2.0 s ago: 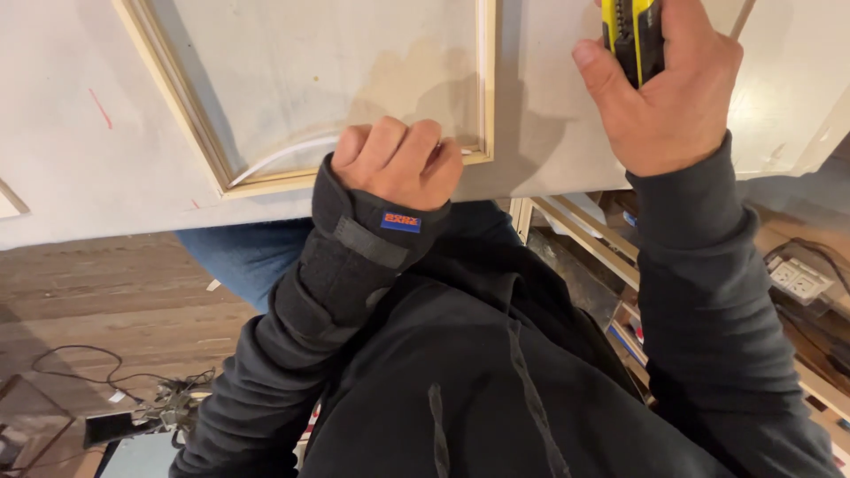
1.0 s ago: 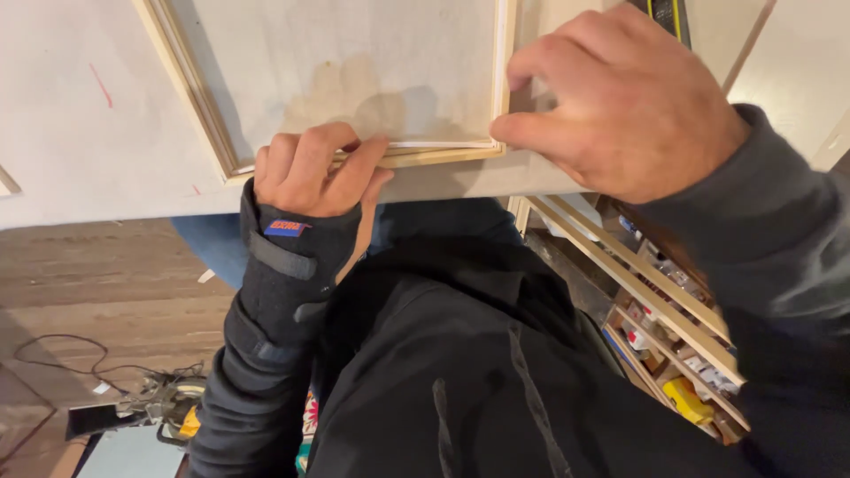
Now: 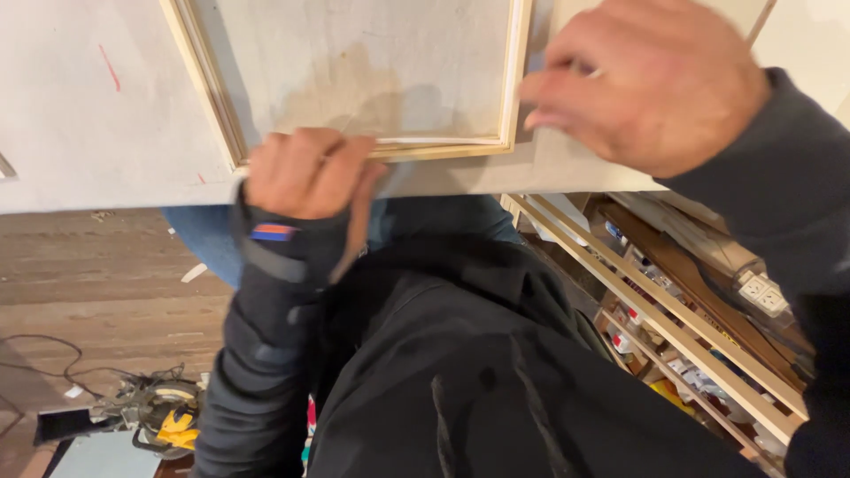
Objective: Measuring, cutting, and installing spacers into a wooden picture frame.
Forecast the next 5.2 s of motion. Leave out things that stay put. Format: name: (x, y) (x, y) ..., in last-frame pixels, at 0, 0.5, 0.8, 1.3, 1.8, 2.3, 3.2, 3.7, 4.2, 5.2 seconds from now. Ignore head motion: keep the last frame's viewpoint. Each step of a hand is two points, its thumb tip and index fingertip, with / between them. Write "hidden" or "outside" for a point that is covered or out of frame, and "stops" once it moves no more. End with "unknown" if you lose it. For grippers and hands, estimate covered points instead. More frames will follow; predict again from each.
yellow and black utility knife: (676, 40) (676, 40) (676, 40) (676, 40) (676, 40) (676, 40) (676, 40) (676, 40) (664, 58) (678, 191)
thin white spacer strip: (385, 141) (385, 142) (388, 142) (467, 146) (423, 148) (437, 148) (429, 158) (500, 234) (544, 217) (617, 210)
left hand: (379, 172)/(371, 144) (362, 166)/(347, 154) (365, 165)/(353, 166) (446, 155)/(433, 157) (428, 177)/(420, 173) (426, 165)/(412, 172) (391, 154)/(375, 171) (462, 248)/(480, 236) (473, 248)/(529, 216) (578, 217)/(591, 210)
right hand: (549, 116)/(534, 102) (658, 98)/(669, 100) (625, 132)/(640, 135) (593, 147)/(609, 146) (590, 155)/(605, 148) (579, 157)/(593, 149) (600, 166)/(614, 163) (550, 223)/(547, 219) (637, 95)/(711, 43) (660, 212)/(678, 202)

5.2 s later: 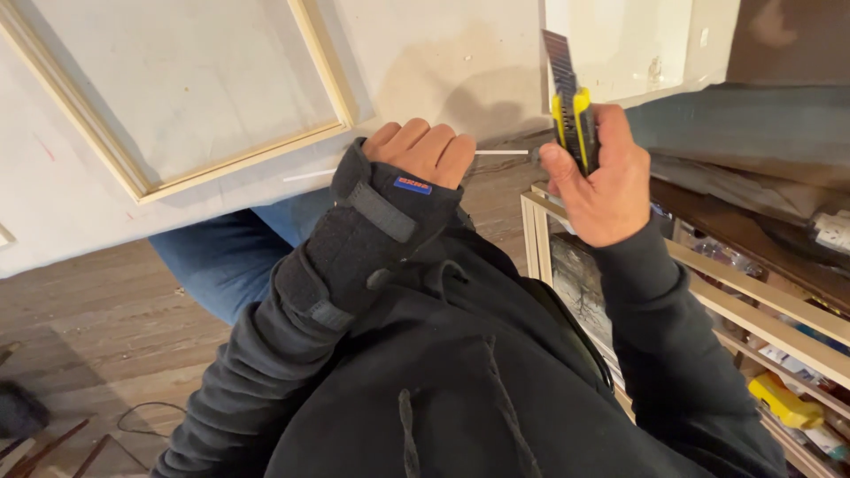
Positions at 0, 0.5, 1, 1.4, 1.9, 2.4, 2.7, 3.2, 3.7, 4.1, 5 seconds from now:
yellow and black utility knife: (572, 117) (601, 123) (572, 151) (561, 156) (556, 157) (556, 156) (552, 155) (602, 163) (526, 161) (516, 213) (492, 217)
thin white spacer strip: (483, 153) (333, 160) (351, 151) (349, 153) (354, 155) (351, 156) (352, 155) (356, 155) (307, 233) (466, 187) (455, 183)
left hand: (450, 171)/(454, 160) (479, 142)/(506, 121) (496, 121)/(536, 89) (490, 117)/(538, 86) (491, 124)/(533, 87) (493, 118)/(535, 89) (499, 119)/(537, 85) (481, 122)/(532, 80) (459, 204)/(481, 176) (454, 200)/(459, 188) (451, 208)/(466, 190)
right hand: (545, 142)/(574, 127) (586, 150)/(597, 127) (560, 189)/(592, 125) (548, 195)/(577, 128) (546, 196)/(573, 127) (546, 197)/(573, 144) (541, 195)/(568, 149) (585, 195)/(596, 169) (495, 186)/(491, 183) (502, 207)/(502, 175) (493, 223)/(491, 180)

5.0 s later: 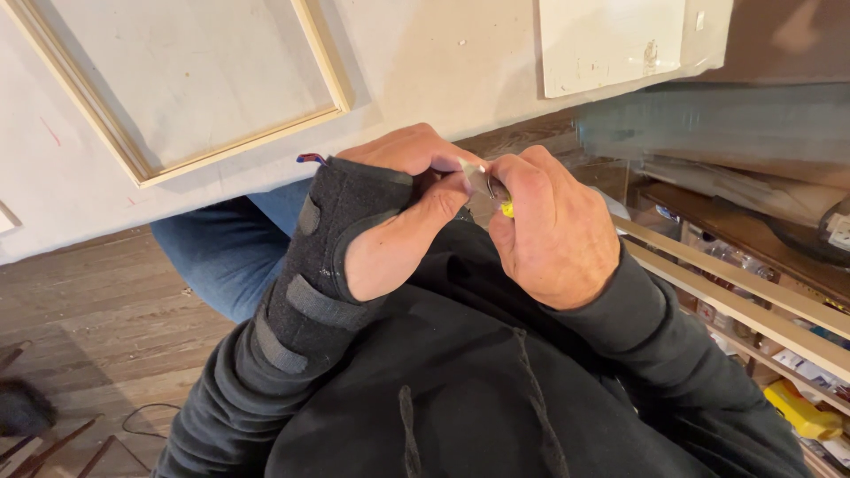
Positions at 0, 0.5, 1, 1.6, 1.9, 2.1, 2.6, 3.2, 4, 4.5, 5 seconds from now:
yellow and black utility knife: (501, 203) (500, 205) (498, 210) (499, 215) (561, 190) (520, 172) (504, 187) (503, 188) (520, 87) (533, 12) (533, 12)
thin white spacer strip: (464, 166) (463, 169) (478, 177) (479, 184) (469, 176) (474, 177) (483, 186) (485, 187) (458, 169) (257, 233) (376, 165)
left hand: (459, 191)/(474, 173) (459, 187)/(470, 175) (462, 195)/(469, 185) (449, 197)/(454, 192) (461, 187)/(463, 166) (461, 190)/(464, 173) (476, 191)/(471, 180) (472, 189)/(472, 181) (446, 181)/(446, 163) (412, 180)/(397, 141) (344, 191)/(343, 144)
right hand: (502, 210)/(500, 165) (501, 215)/(500, 170) (500, 220)/(498, 174) (501, 220)/(496, 179) (558, 182)/(555, 165) (528, 180)/(511, 184) (505, 191)/(493, 202) (504, 192)/(492, 197) (498, 29)/(499, 16) (437, 172)/(422, 156) (461, 113)/(449, 115)

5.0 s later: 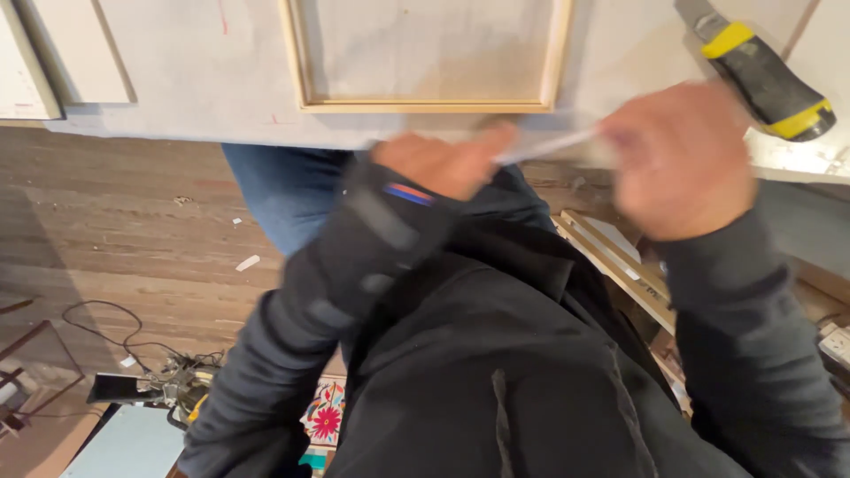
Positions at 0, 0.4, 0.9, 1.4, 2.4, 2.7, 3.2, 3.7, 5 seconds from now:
thin white spacer strip: (511, 157) (480, 90) (456, 114) (446, 114) (457, 107) (448, 122) (392, 123) (413, 120) (408, 112)
left hand: (463, 170)/(488, 125) (279, 127)/(250, 84) (327, 125)/(307, 98) (327, 125)/(308, 106) (325, 126)/(345, 109) (358, 140)/(351, 135) (493, 145)/(507, 123) (506, 156)/(514, 136) (342, 143)/(328, 144)
right hand: (620, 137)/(616, 136) (648, 107)/(634, 98) (591, 122)/(581, 114) (584, 128)/(577, 123) (576, 121)/(570, 105) (573, 126)/(572, 84) (565, 137)/(567, 88) (566, 135)/(567, 87) (458, 113)/(457, 101)

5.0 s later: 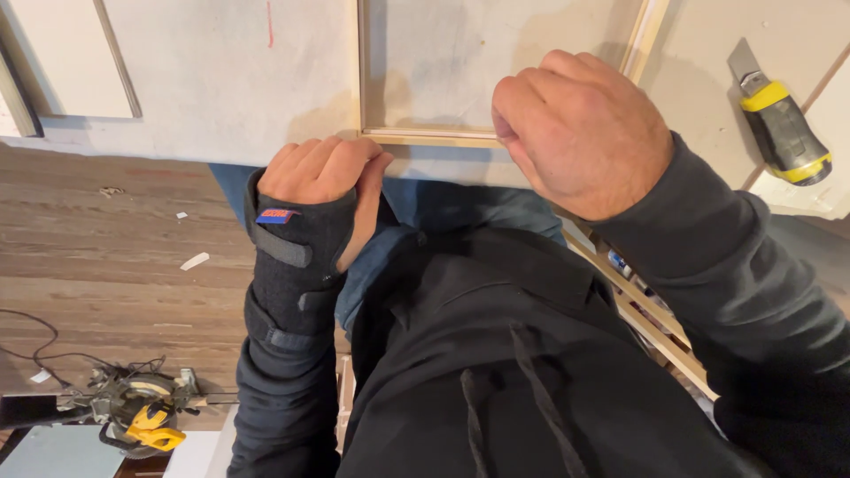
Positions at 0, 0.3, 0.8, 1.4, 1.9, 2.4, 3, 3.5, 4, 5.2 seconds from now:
thin white spacer strip: (458, 131) (458, 132) (454, 129) (488, 177) (550, 197) (565, 170) (561, 164) (548, 156) (546, 142) (556, 158)
left hand: (380, 156)/(369, 158) (369, 156)/(361, 161) (364, 159)/(354, 166) (423, 158)/(431, 154) (423, 194)/(424, 194) (440, 174)/(442, 161) (441, 169)/(444, 158) (404, 171)/(390, 162) outside (442, 166)/(443, 153)
right hand: (509, 136)/(515, 127) (513, 128)/(515, 124) (520, 127)/(518, 124) (552, 182)/(555, 158) (651, 206)/(664, 180) (661, 179)/(671, 167) (655, 173)/(663, 156) (650, 169)/(654, 154) (648, 153)/(652, 143) (642, 168)/(647, 151)

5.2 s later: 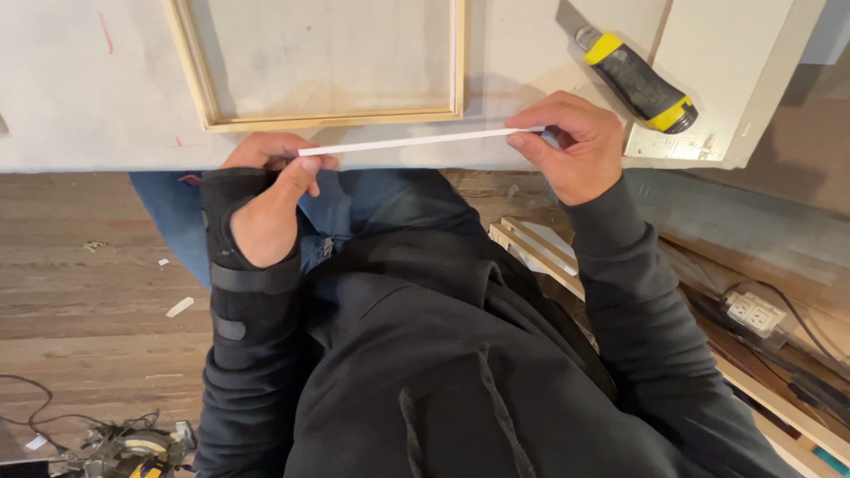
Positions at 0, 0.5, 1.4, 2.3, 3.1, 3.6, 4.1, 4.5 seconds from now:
thin white spacer strip: (422, 139) (389, 165) (392, 125) (391, 127) (402, 127) (388, 132) (313, 140) (400, 130)
left hand: (308, 159)/(309, 147) (366, 167)/(377, 153) (367, 132)/(370, 121) (367, 130)/(371, 114) (376, 156)/(387, 136) (391, 158)/(374, 142) (417, 156)/(421, 142) (394, 156)/(390, 138)
right hand: (513, 139)/(513, 122) (465, 181)/(468, 162) (473, 121)/(468, 112) (466, 124)/(460, 118) (472, 135)/(464, 111) (469, 148)/(457, 122) (467, 150)/(454, 103) (464, 145)/(473, 105)

